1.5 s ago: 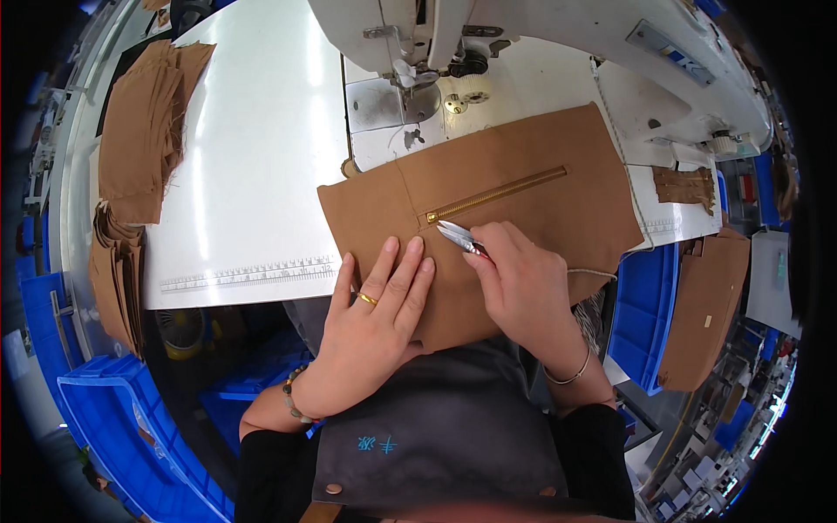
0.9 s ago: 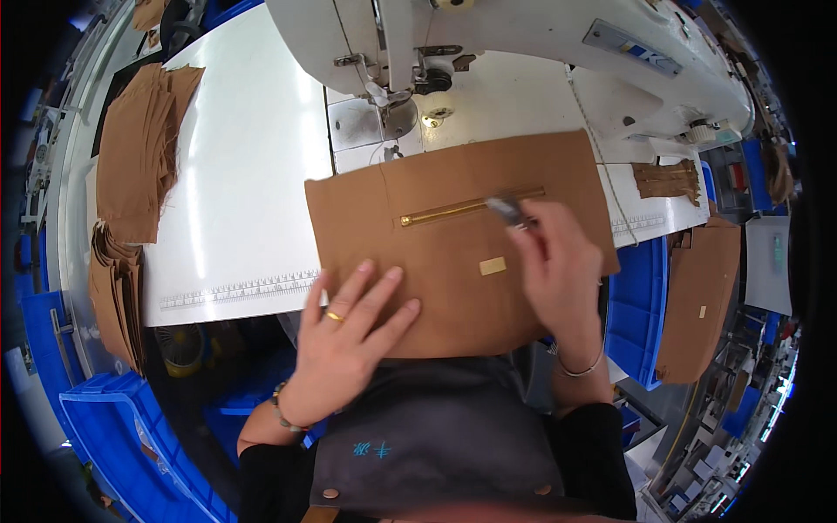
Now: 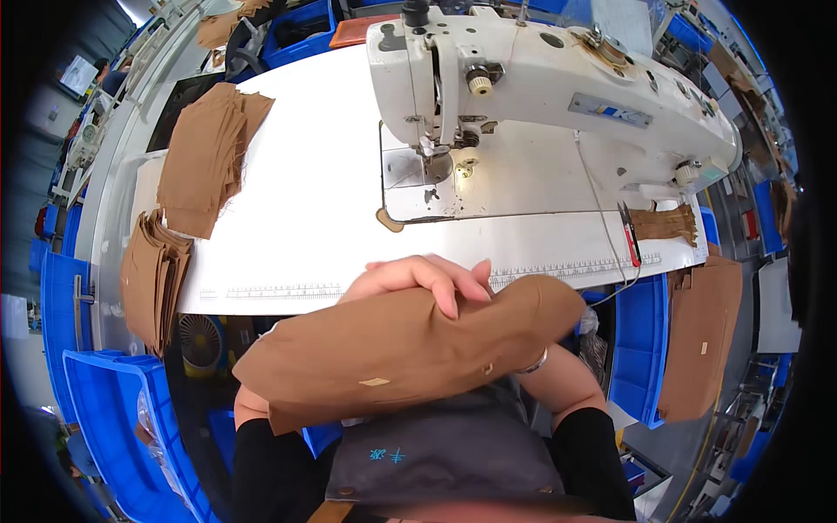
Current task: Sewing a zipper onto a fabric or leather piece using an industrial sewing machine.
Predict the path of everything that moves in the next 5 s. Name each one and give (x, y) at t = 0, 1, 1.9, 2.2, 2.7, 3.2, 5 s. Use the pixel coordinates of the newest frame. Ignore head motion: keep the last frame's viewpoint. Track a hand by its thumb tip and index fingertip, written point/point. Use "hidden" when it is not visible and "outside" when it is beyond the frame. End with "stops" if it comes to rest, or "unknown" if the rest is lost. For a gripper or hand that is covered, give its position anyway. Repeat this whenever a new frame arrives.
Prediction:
brown fabric panel with gold zipper: (405, 348) (416, 264) (424, 258) (424, 258) (425, 257) (423, 252) (418, 238)
left hand: (436, 321)/(454, 306) (407, 252)/(416, 200) (426, 252)/(423, 197) (425, 249)/(423, 195) (422, 234)/(425, 189) (423, 235)/(426, 190) (417, 222)/(426, 186)
right hand: (456, 280)/(438, 253) (446, 268)/(438, 226) (436, 158)/(431, 165) (436, 158)/(429, 159) (510, 221)/(509, 226) (485, 217)/(461, 235) (490, 191)/(498, 167)

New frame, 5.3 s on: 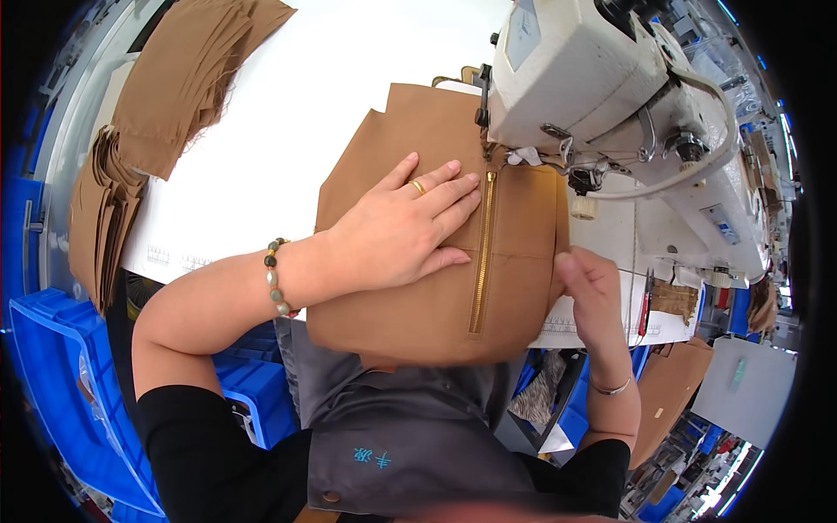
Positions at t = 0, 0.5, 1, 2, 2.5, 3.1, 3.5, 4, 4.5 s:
left hand: (458, 256)/(474, 191) (457, 240)/(479, 187) (460, 224)/(479, 174) (474, 222)/(486, 173) stops
right hand: (545, 262)/(555, 283) (551, 257)/(570, 285) (563, 249)/(575, 268) (770, 268)/(765, 267) (771, 276)/(764, 268) (771, 263)/(763, 262) (771, 265)/(765, 262) (771, 265)/(765, 264) (765, 278)/(759, 265)

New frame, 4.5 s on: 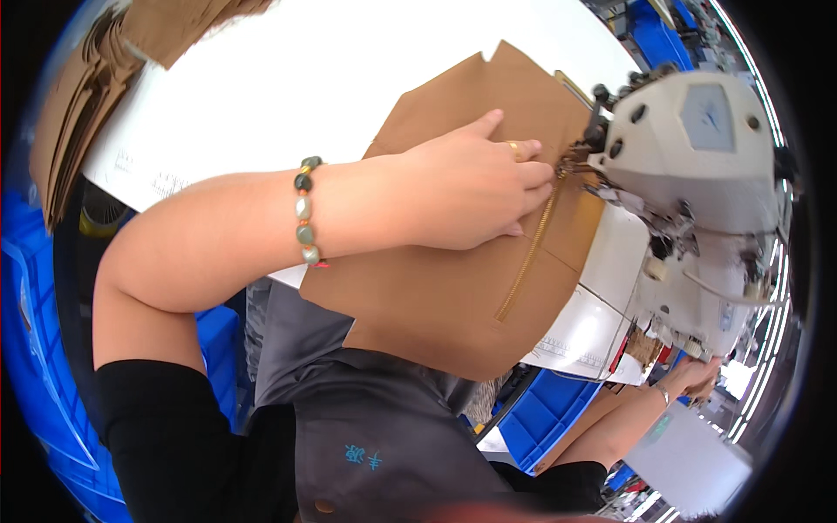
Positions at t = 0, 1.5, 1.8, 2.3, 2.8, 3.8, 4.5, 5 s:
brown fabric panel with gold zipper: (468, 225) (460, 216) (487, 246) (467, 243) (470, 229) stops
left hand: (511, 228)/(539, 187) (308, 313)/(329, 261) (441, 405)/(451, 341) (477, 249)/(518, 192) (486, 258)/(521, 196) unknown
right hand: (720, 358)/(718, 344) (547, 255)/(553, 241) (545, 226)/(546, 219) (559, 235)/(563, 230) (577, 242)/(584, 224) (521, 236)/(543, 197) (525, 229)/(548, 189) (527, 230)/(549, 190)

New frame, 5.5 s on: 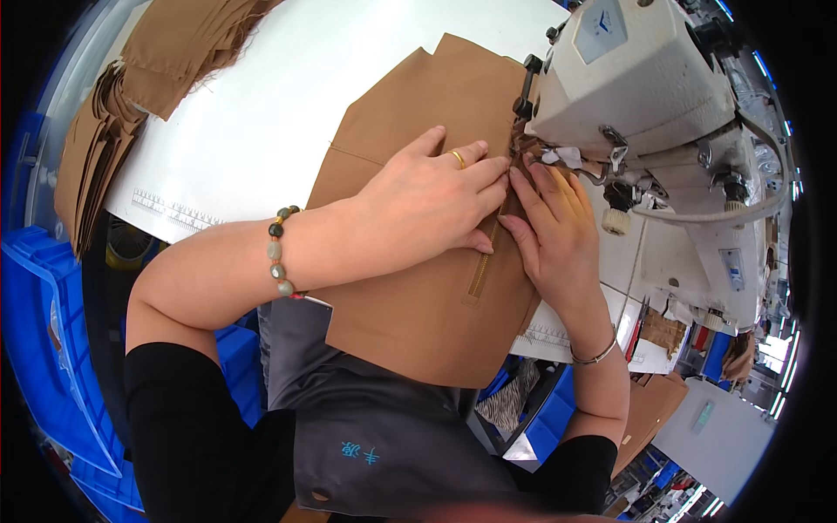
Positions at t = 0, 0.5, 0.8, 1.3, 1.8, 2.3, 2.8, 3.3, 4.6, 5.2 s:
brown fabric panel with gold zipper: (438, 222) (440, 216) (441, 214) (441, 214) (436, 204) (435, 189) (415, 228) (388, 256) (394, 276) (379, 251)
red-handled thread snips: (634, 333) (634, 333) (634, 333) (634, 333) (634, 333) (634, 333) (634, 333) (635, 327) (551, 191) (633, 267)
right hand: (503, 218)/(516, 170) (507, 212)/(518, 166) (507, 212)/(519, 166) (511, 213)/(522, 172) (439, 236)/(626, 160) (486, 204)/(570, 170) (563, 289)/(575, 280) (630, 332)/(638, 321) (550, 200)/(565, 199) (572, 280)/(581, 291)

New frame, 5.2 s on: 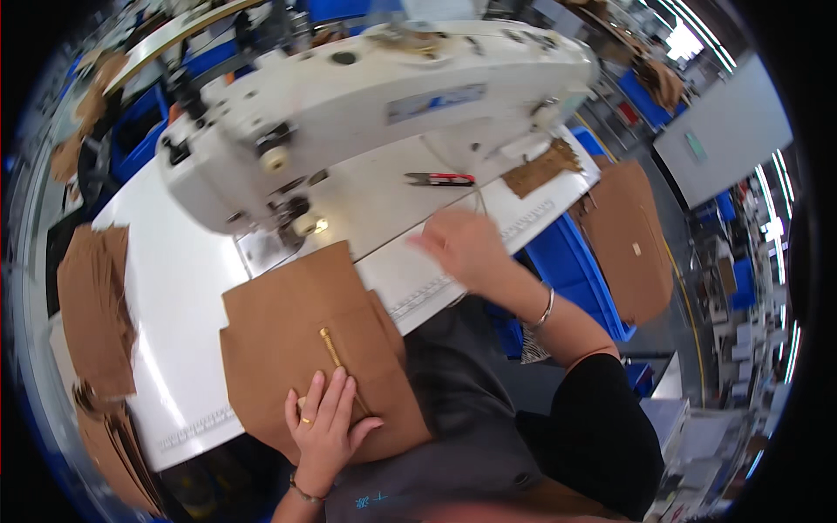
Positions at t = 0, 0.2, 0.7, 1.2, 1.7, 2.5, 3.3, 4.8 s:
brown fabric panel with gold zipper: (314, 353) (305, 347) (625, 204) (632, 240) stops
plain brown fabric strip: hidden hidden hidden hidden hidden (93, 308) (348, 302) (343, 301)
left hand: (380, 421)/(350, 383) (357, 409)/(335, 374) (324, 410)/(296, 376) (289, 376)/(258, 343) (208, 376)/(176, 352) (87, 318)/(86, 314) (268, 261)/(253, 252) (291, 310)/(307, 288)
right hand: (407, 244)/(428, 239) (372, 388)/(395, 366) (696, 220)/(690, 209) (546, 173)/(546, 166) (299, 302)/(283, 284) (321, 308)/(313, 303) (347, 287)/(312, 266) (331, 277)/(310, 260)

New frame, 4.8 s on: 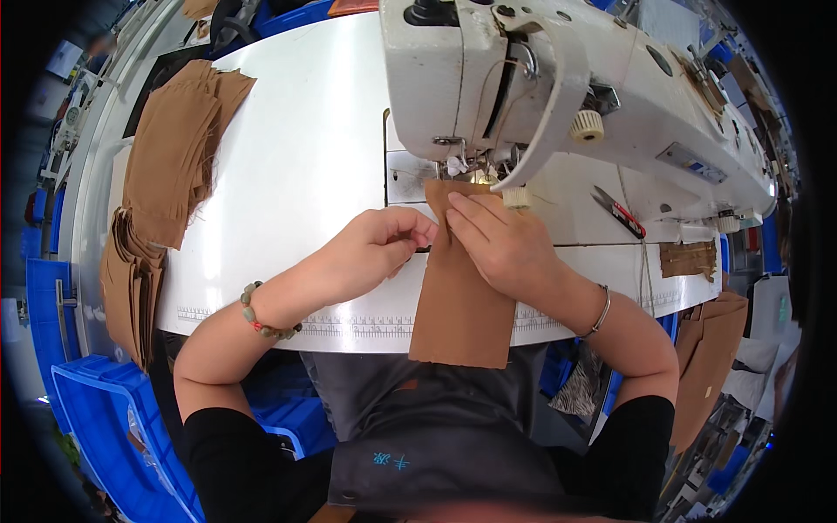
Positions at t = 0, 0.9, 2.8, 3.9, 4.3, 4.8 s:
plain brown fabric strip: (467, 275) (472, 274) (465, 252) (474, 256) (478, 258) (489, 282)
brown zipper with gold teeth: hidden hidden hidden (690, 256) (699, 295) (462, 269)
left hand: (409, 254)/(436, 239) (414, 252)/(410, 226) (402, 218)/(430, 185) (438, 250)/(439, 197) (447, 254)/(443, 196) (444, 282)/(440, 223)
right hand: (467, 242)/(456, 214) (451, 243)/(425, 222) (579, 228)/(584, 225) (708, 256)/(709, 242) (720, 278)/(726, 262) (473, 251)/(455, 222)

